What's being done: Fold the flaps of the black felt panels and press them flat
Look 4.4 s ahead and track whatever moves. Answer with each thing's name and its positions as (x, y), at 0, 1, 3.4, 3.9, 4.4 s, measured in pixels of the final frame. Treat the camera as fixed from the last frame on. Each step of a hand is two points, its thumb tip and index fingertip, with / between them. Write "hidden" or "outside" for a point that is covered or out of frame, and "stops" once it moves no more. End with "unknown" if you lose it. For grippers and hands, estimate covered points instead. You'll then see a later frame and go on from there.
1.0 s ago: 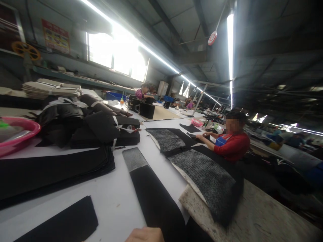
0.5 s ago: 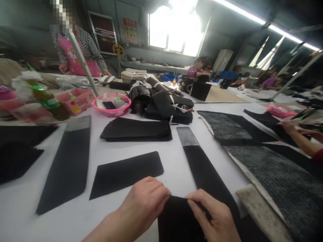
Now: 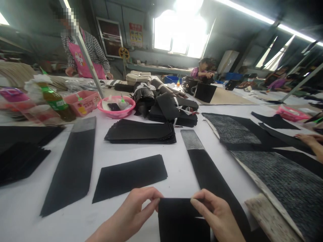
black felt panel with folded end: (182, 222) (178, 235) (153, 149) (142, 125) (140, 126)
black felt strip with grey flap: (72, 166) (72, 166) (72, 166) (72, 166) (84, 162)
left hand: (160, 199)/(161, 210) (165, 203)/(161, 209) (104, 151)/(109, 149) (106, 135)/(106, 131) (43, 199)/(44, 190)
right hand: (193, 198)/(192, 205) (180, 192)/(172, 196) (185, 128)/(189, 127) unknown

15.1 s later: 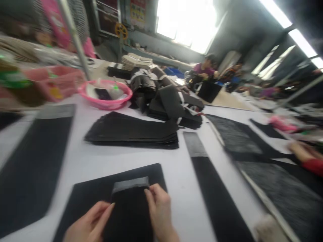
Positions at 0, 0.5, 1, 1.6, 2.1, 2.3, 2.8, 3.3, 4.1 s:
wide shaped black felt panel: (130, 218) (130, 217) (130, 216) (127, 222) (126, 222) (126, 222) (127, 224) stops

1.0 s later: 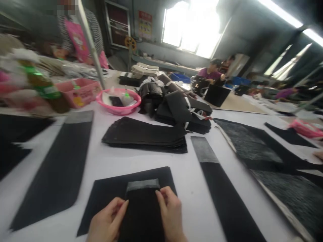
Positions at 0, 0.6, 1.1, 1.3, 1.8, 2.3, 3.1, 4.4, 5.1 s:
wide shaped black felt panel: (142, 218) (140, 224) (139, 224) (139, 224) (140, 226) (140, 228) (140, 227) (140, 223) (139, 228)

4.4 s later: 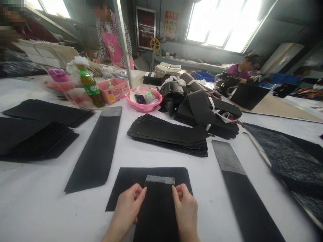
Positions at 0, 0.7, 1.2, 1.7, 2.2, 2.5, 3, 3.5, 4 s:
wide shaped black felt panel: (157, 215) (157, 219) (157, 219) (156, 222) (156, 224) (156, 227) (156, 232) stops
left hand: (147, 187)/(141, 201) (147, 187)/(141, 200) (146, 187)/(141, 200) (145, 186)/(141, 198) (145, 187)/(141, 199) (145, 187)/(142, 199) (144, 189)/(141, 199) (145, 190)/(149, 186) (151, 193)/(159, 184)

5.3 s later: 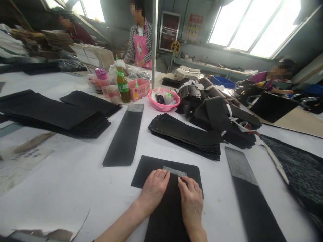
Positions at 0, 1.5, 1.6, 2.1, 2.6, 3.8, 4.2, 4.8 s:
wide shaped black felt panel: (168, 214) (168, 215) (168, 215) (168, 214) (169, 212) (178, 184) (177, 195) (170, 211)
left hand: (164, 180)/(170, 173) (169, 174)/(172, 174) (169, 174)/(172, 174) (170, 174)/(172, 174) (170, 173)/(174, 171) (197, 181)/(200, 179) (172, 178)/(181, 181) (170, 176)/(178, 172)
right hand: (182, 185)/(179, 179) (179, 175)/(176, 174) (179, 175)/(177, 176) (180, 175)/(176, 175) (180, 175)/(175, 173) (184, 180)/(180, 178) (185, 178)/(182, 179) (184, 179)/(181, 175)

